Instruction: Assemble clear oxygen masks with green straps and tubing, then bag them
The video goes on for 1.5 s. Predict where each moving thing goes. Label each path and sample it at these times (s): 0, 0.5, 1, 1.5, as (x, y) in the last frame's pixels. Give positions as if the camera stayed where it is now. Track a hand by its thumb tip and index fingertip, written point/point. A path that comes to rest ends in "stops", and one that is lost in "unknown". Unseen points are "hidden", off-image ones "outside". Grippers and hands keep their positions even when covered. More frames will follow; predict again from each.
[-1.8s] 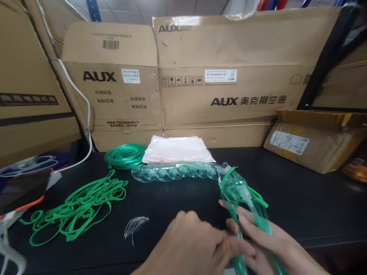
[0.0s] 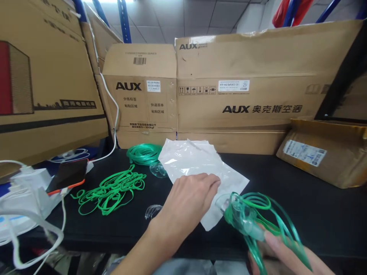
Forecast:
oxygen mask with coiled green tubing: (254, 208) (252, 215) (248, 219) (247, 221)
white and clear packaging bag: (205, 179) (208, 180) (202, 182) (200, 184)
left hand: (217, 183)/(220, 186) (231, 197)/(236, 201) (238, 198)/(236, 203) (234, 197)/(236, 200)

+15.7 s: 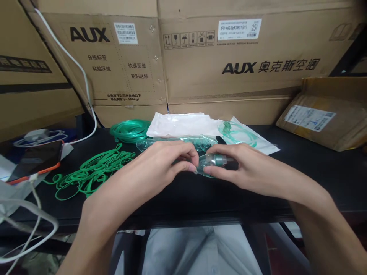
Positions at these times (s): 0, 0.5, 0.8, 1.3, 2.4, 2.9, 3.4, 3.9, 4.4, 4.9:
clear oxygen mask: (214, 163) (210, 162) (209, 160) (212, 159) (210, 154) (211, 137) (207, 138) (208, 136) (210, 143) (208, 144)
metal nose clip: (201, 157) (200, 161) (202, 159) (206, 150) (202, 144) (198, 130) (195, 126) (198, 128) (206, 136) (205, 139)
left hand: (190, 164)/(193, 170) (199, 160)/(198, 157) (201, 156)/(201, 152) (202, 150)/(204, 146) (202, 146)/(201, 142) (199, 130)/(188, 138) (195, 128)/(195, 140) (203, 131)/(204, 147) (208, 140)/(213, 135) (205, 139)/(208, 138)
right hand: (204, 172)/(202, 161) (205, 166)/(199, 164) (205, 161)/(194, 158) (209, 152)/(206, 168) (207, 157)/(199, 151) (206, 149)/(205, 128) (199, 149)/(200, 125) (203, 141)/(199, 115) (205, 143)/(205, 132) (204, 149)/(206, 140)

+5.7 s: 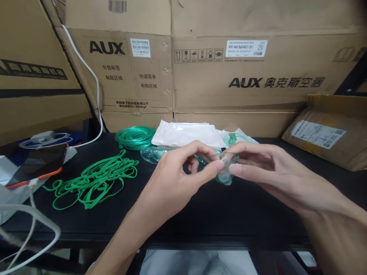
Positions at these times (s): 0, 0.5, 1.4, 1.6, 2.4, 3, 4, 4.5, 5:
clear oxygen mask: (224, 167) (221, 163) (203, 169) (204, 173) (218, 191) (214, 195) (236, 184) (235, 183) (234, 181)
metal nose clip: (225, 159) (219, 151) (209, 163) (210, 167) (216, 180) (208, 189) (225, 180) (225, 178) (225, 176)
green elastic strap: hidden hidden hidden hidden hidden (123, 174) (200, 191) (204, 198) (209, 187)
left hand: (221, 163)/(217, 166) (213, 146)/(223, 158) (208, 148)/(207, 170) (209, 154)/(208, 174) (221, 177)/(215, 179) (128, 168)/(126, 169) (209, 172)/(202, 176) (202, 162)/(200, 166) (206, 153)/(203, 162)
right hand: (229, 173)/(222, 164) (229, 149)/(227, 157) (215, 161)/(213, 168) (214, 164)/(212, 172) (214, 178)/(217, 184) (205, 197)/(200, 188) (221, 184)/(217, 174) (192, 192)/(188, 193) (205, 174)/(203, 165)

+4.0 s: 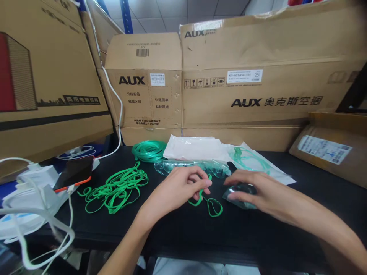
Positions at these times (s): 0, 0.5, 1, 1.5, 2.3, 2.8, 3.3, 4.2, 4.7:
clear oxygen mask: (241, 196) (239, 194) (238, 192) (238, 188) (242, 174) (241, 176) (241, 177) (221, 171) (221, 175)
metal nose clip: (231, 192) (232, 190) (232, 188) (232, 187) (236, 159) (235, 160) (236, 161) (214, 158) (214, 161)
green elastic strap: (209, 200) (213, 207) (216, 197) (210, 193) (211, 194) (211, 195) (212, 195) (210, 199) (211, 195)
left hand: (216, 183)/(210, 187) (210, 174)/(208, 178) (213, 166)/(211, 174) (215, 175)/(214, 173) (223, 180)/(227, 186) (224, 181)/(227, 188) (225, 181)/(229, 191) (224, 176)/(223, 188) (221, 170)/(211, 193)
right hand: (228, 195)/(224, 186) (202, 201)/(198, 201) (212, 185)/(211, 177) (234, 194)/(227, 178) (242, 165)/(219, 153) (241, 165)/(217, 156) (242, 167)/(217, 155) (226, 170)/(219, 153) (223, 173)/(224, 180)

